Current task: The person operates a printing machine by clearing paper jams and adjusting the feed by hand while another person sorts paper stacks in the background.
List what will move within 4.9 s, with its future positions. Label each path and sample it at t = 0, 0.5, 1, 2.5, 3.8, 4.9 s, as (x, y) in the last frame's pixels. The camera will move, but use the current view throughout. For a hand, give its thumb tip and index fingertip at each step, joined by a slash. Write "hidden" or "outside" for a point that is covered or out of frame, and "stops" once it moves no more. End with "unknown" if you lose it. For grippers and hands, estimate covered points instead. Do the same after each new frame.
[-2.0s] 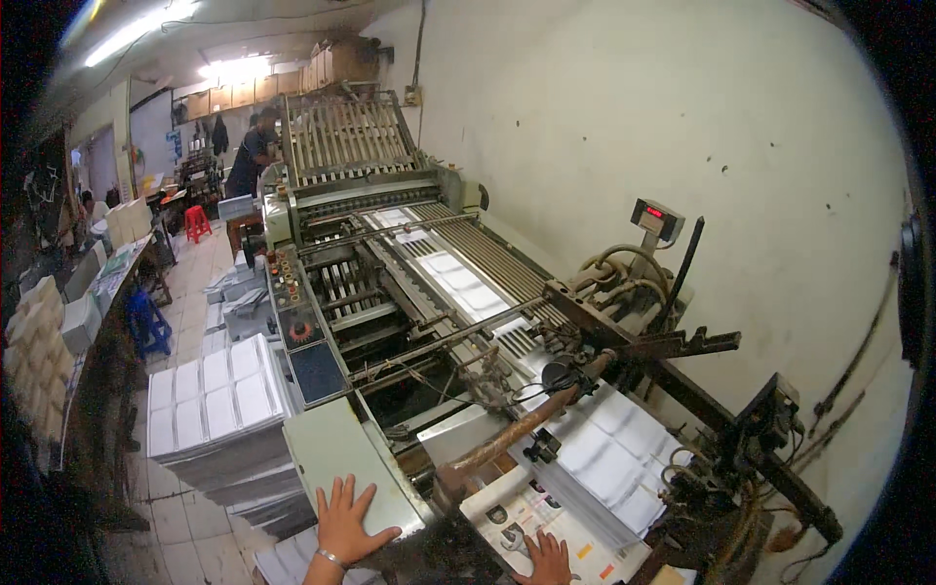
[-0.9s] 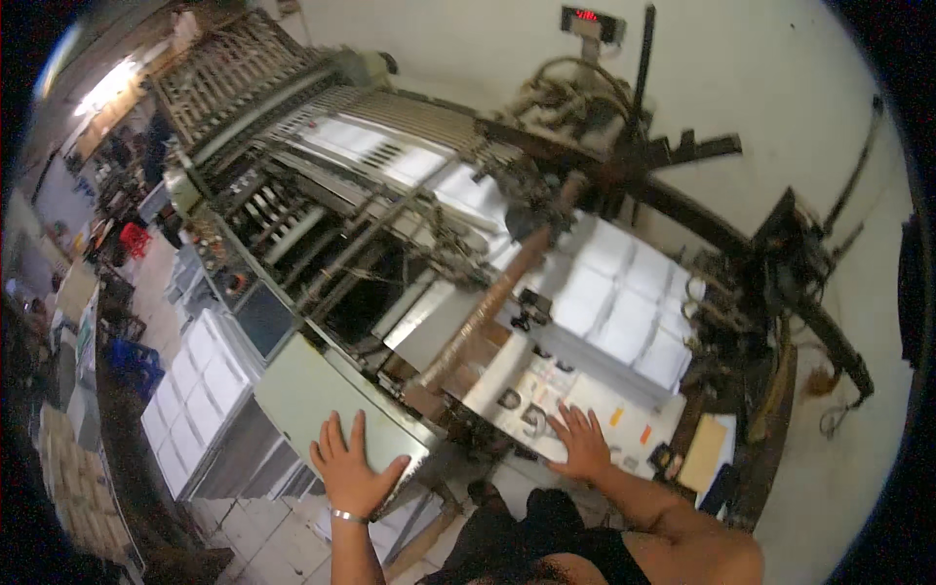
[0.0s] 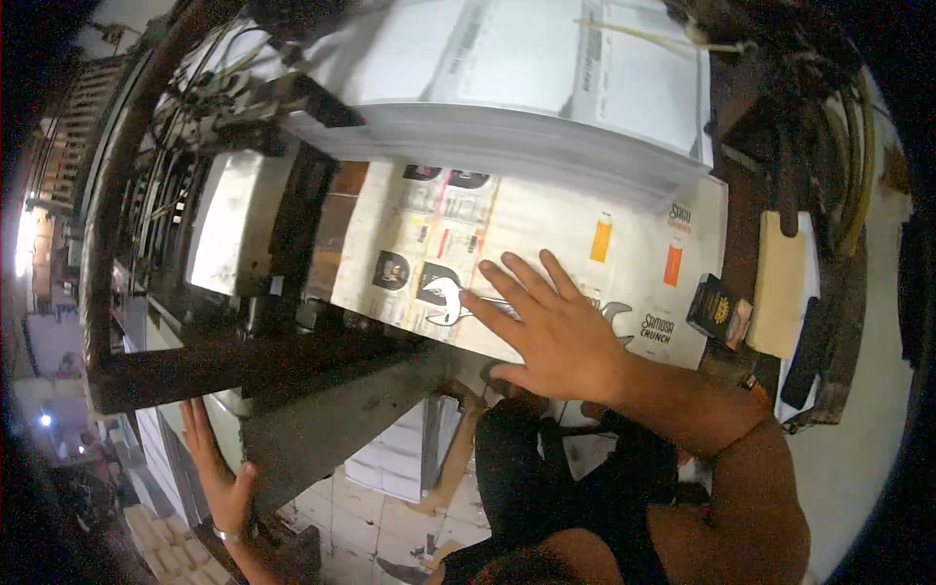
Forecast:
left hand: (254, 464)/(193, 398) (228, 432)/(182, 377) (224, 406)/(183, 360) (210, 394)/(177, 352) (258, 389)/(190, 350) (267, 386)/(194, 345)
right hand: (498, 371)/(469, 294) (487, 358)/(460, 294) (463, 361)/(444, 318) (458, 365)/(448, 335) (484, 353)/(463, 320) (492, 352)/(472, 316)

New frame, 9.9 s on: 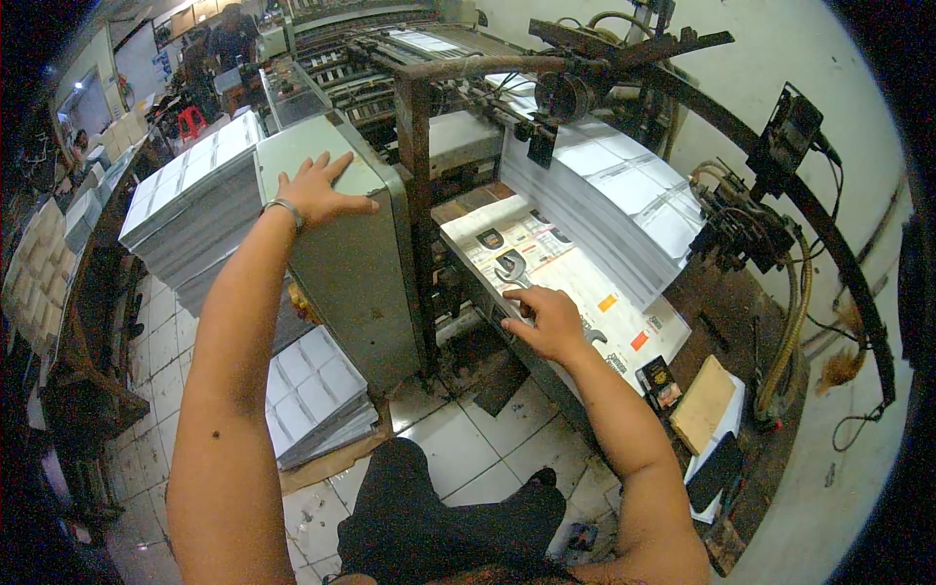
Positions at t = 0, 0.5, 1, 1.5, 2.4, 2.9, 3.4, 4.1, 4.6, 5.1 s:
tan rectangular wooden board: (702, 404) (702, 404) (702, 404) (702, 404) (726, 401) (703, 314) (666, 269) (679, 271) (706, 290) (698, 303)
right hand: (506, 324)/(509, 298) (500, 324)/(503, 296) (624, 283)/(634, 271) (643, 288)/(662, 265) (673, 372)/(719, 355) (693, 292)/(707, 301) (663, 246)/(668, 250) (677, 250)/(670, 255) (687, 260)/(677, 261) (694, 295)/(691, 292)

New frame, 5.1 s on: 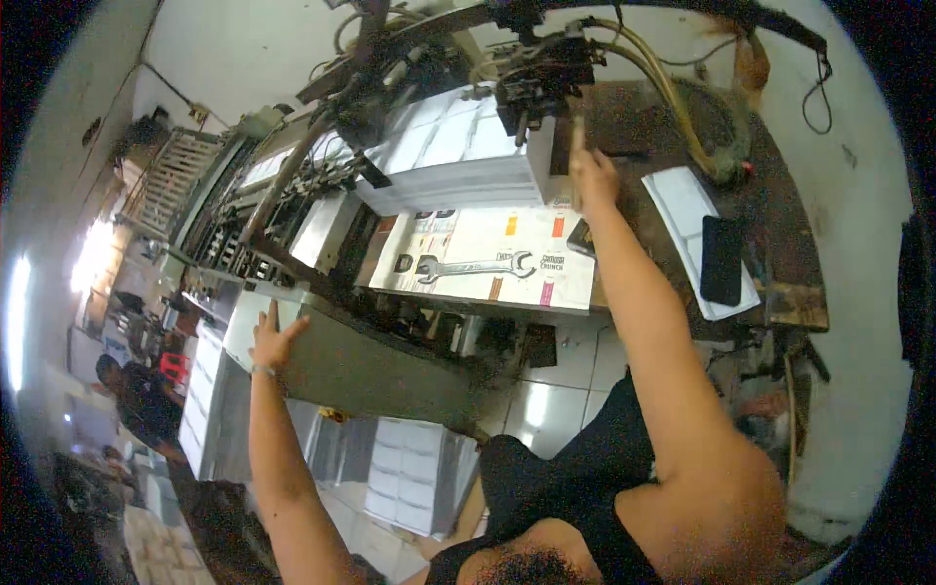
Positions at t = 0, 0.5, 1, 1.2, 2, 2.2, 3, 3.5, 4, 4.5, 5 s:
tan rectangular wooden board: (578, 158) (558, 222) (440, 190) (439, 192) (438, 192) (434, 185) (430, 183) (423, 183) (421, 184) (421, 184) (406, 195)
left hand: (304, 326)/(269, 305) (321, 319)/(279, 301) stops
right hand: (573, 154)/(574, 153) (574, 230)/(576, 206) (453, 197)/(464, 182) (453, 201)/(462, 185) (462, 213)/(469, 198) (458, 208)/(468, 194) (457, 203)/(481, 203) (450, 202)/(474, 203) (448, 204)/(475, 204) (455, 200)/(481, 205) (453, 285)/(462, 272)

